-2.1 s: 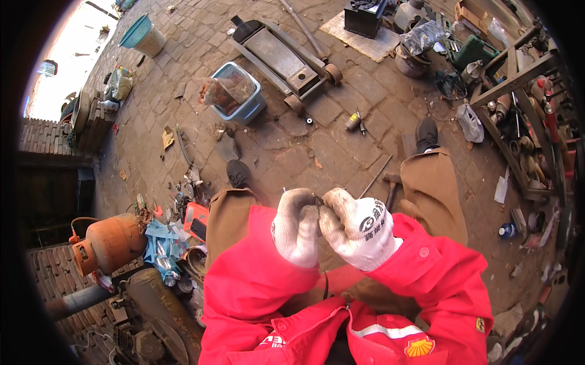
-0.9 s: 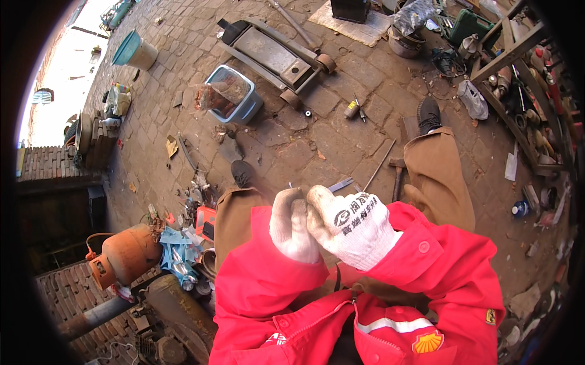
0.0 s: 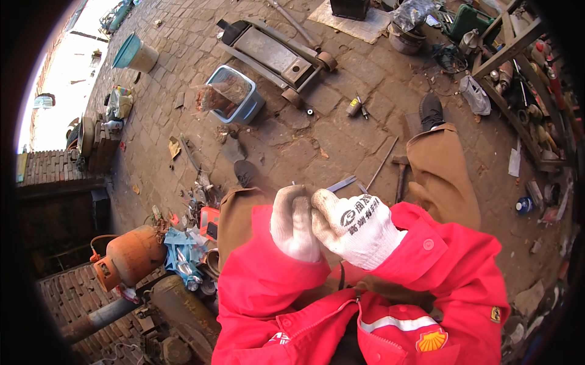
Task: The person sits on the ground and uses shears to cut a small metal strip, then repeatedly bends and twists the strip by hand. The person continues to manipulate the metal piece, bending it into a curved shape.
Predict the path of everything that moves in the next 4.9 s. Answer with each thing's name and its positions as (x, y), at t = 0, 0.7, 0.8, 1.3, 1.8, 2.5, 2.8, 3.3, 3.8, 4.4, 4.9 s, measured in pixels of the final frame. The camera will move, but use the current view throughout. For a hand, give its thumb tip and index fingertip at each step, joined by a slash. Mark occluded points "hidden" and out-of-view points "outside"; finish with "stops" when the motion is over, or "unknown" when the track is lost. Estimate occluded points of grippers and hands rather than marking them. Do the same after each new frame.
thin dark brown flexible strip: hidden hidden hidden hidden hidden hidden hidden (320, 215) (326, 202) (319, 200) (314, 196)
small dark metal pin: hidden hidden hidden hidden hidden hidden hidden (311, 212) (323, 239) (322, 237) (321, 231)
left hand: (299, 199)/(299, 187) (290, 197)/(311, 192) (292, 198)/(310, 193) (292, 198)/(309, 192) (298, 192)/(307, 185) (303, 201)/(311, 191) (303, 199)/(311, 191) (303, 220)/(315, 207) (310, 243)/(323, 224) (313, 242)/(326, 224) (315, 237)/(325, 220)
right hand: (325, 223)/(320, 209) (320, 213)/(321, 200) (320, 213)/(322, 201) (318, 210)/(325, 199) (320, 209)/(326, 199) (325, 213)/(328, 200) (327, 213)/(329, 200) (327, 226)/(324, 221) (344, 251)/(341, 246) (338, 244)/(341, 243) (345, 241)/(349, 240)

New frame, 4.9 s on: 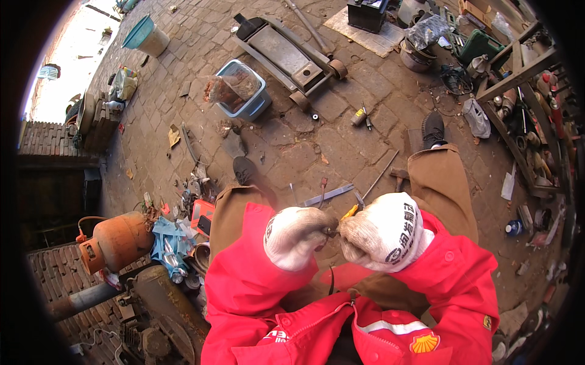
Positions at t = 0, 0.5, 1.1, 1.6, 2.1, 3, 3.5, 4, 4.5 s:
thin dark brown flexible strip: (323, 197) (327, 212) (333, 231) hidden hidden (336, 193) (374, 166) hidden hidden
small dark metal pin: (329, 232) (327, 226) (326, 229) (330, 218) (329, 208) (330, 189) (369, 165) hidden hidden
left hand: (323, 237)/(333, 222) (330, 234)/(334, 220) (329, 236)/(331, 222) (322, 229)/(331, 219) (325, 221)/(332, 209) (322, 206)/(321, 185) (360, 181)/(363, 168) (401, 198)/(402, 189) (415, 169)/(412, 166)
right hand: (349, 244)/(353, 243) (350, 240)/(348, 232) (342, 240)/(335, 239) (350, 233)/(354, 226) (350, 223)/(353, 218) (339, 208)/(335, 203) (379, 178)/(379, 167) (414, 193)/(416, 188) (419, 163)/(421, 164)

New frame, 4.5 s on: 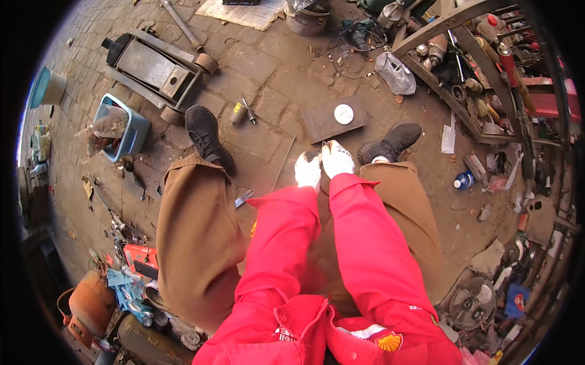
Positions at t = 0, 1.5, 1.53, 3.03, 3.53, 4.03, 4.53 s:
thin dark brown flexible strip: hidden hidden hidden hidden (336, 138) (340, 281) (350, 301)
small dark metal pin: hidden (328, 141) (327, 141) (324, 139) (320, 142) (348, 206) (339, 289)
left hand: (319, 155)/(316, 151) (323, 151)/(324, 146) (323, 152)/(323, 146) (318, 144)/(315, 147) (317, 148)/(318, 148) (331, 219)/(336, 206) (326, 298)/(328, 285)
right hand: (324, 147)/(328, 145) (322, 141)/(329, 142) (322, 141)/(329, 142) (326, 143)/(328, 142) (335, 139)/(334, 137) (357, 229)/(353, 207) (359, 309)/(352, 286)

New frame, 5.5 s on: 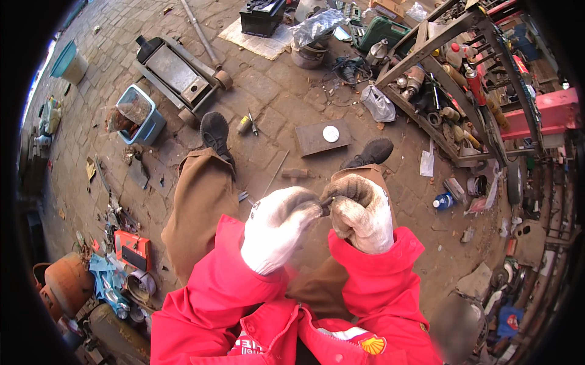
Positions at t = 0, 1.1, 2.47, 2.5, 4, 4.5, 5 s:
thin dark brown flexible strip: (327, 203) (329, 206) (323, 233) (323, 233) (319, 223) (319, 223) (317, 216)
small dark metal pin: (323, 204) (325, 209) hidden hidden (311, 223) (313, 222) (311, 216)
left hand: (312, 210)/(316, 202) (314, 211)/(318, 210) (314, 233)/(315, 219) (314, 237)/(316, 220) (305, 240)/(307, 217) (305, 233)/(307, 213) (306, 231)/(310, 208)
right hand: (337, 206)/(328, 195) (333, 204)/(329, 196) (310, 240)/(316, 234) (310, 241)/(316, 236) (322, 241)/(320, 214) (317, 238)/(319, 212) (314, 232)/(318, 213)

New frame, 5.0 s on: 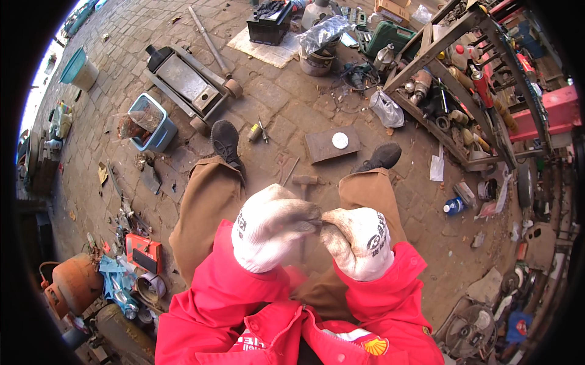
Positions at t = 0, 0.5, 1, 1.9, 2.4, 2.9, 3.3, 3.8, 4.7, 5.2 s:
thin dark brown flexible strip: (322, 222) (319, 221) (316, 221) (314, 219) (313, 215) (316, 220) (317, 222) (311, 224) (320, 197) (318, 201)
small dark metal pin: (315, 222) (312, 219) (309, 216) (308, 217) (308, 215) (309, 219) (310, 221) (303, 221) (309, 198) (305, 201)
left hand: (311, 236)/(315, 214) (300, 231)/(309, 215) (298, 228)/(305, 210) (298, 229)/(306, 212) (301, 227)/(307, 213) (303, 228)/(304, 211) (303, 229)/(305, 214) (293, 228)/(293, 214) (296, 210)/(302, 198) (291, 216)/(295, 198)
right hand: (318, 236)/(323, 219) (319, 234)/(319, 218) (317, 232)/(318, 211) (312, 231)/(315, 217) (313, 227)/(319, 222) (310, 230)/(313, 214) (312, 229)/(313, 215) (310, 229)/(312, 217) (310, 213)/(314, 194) (316, 217)/(320, 201)

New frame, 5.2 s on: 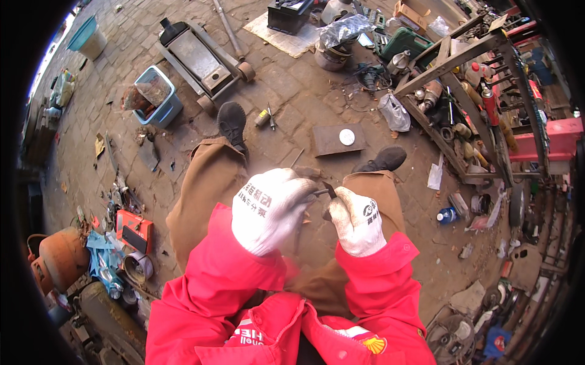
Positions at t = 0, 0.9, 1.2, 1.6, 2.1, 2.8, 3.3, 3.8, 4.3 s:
thin dark brown flexible strip: (331, 193) (330, 200) (328, 196) (322, 210) (324, 201) (318, 205) (317, 201) (313, 204) (330, 182)
small dark metal pin: (322, 192) (323, 201) (323, 196) (321, 214) (322, 207) (317, 210) (316, 208) (312, 210) (325, 189)
left hand: (306, 205)/(312, 187) (311, 212)/(318, 198) (312, 203)/(316, 197) (316, 218)/(318, 208) (313, 215)/(315, 205) (308, 220)/(309, 209) (308, 216)/(308, 206) (306, 216)/(306, 204) (311, 199)/(316, 180)
right hand: (328, 208)/(333, 193) (322, 219)/(325, 203) (322, 216)/(326, 200) (322, 225)/(323, 209) (313, 218)/(308, 207) (313, 221)/(304, 212) (314, 217)/(306, 214) (310, 218)/(301, 211) (318, 195)/(315, 186)

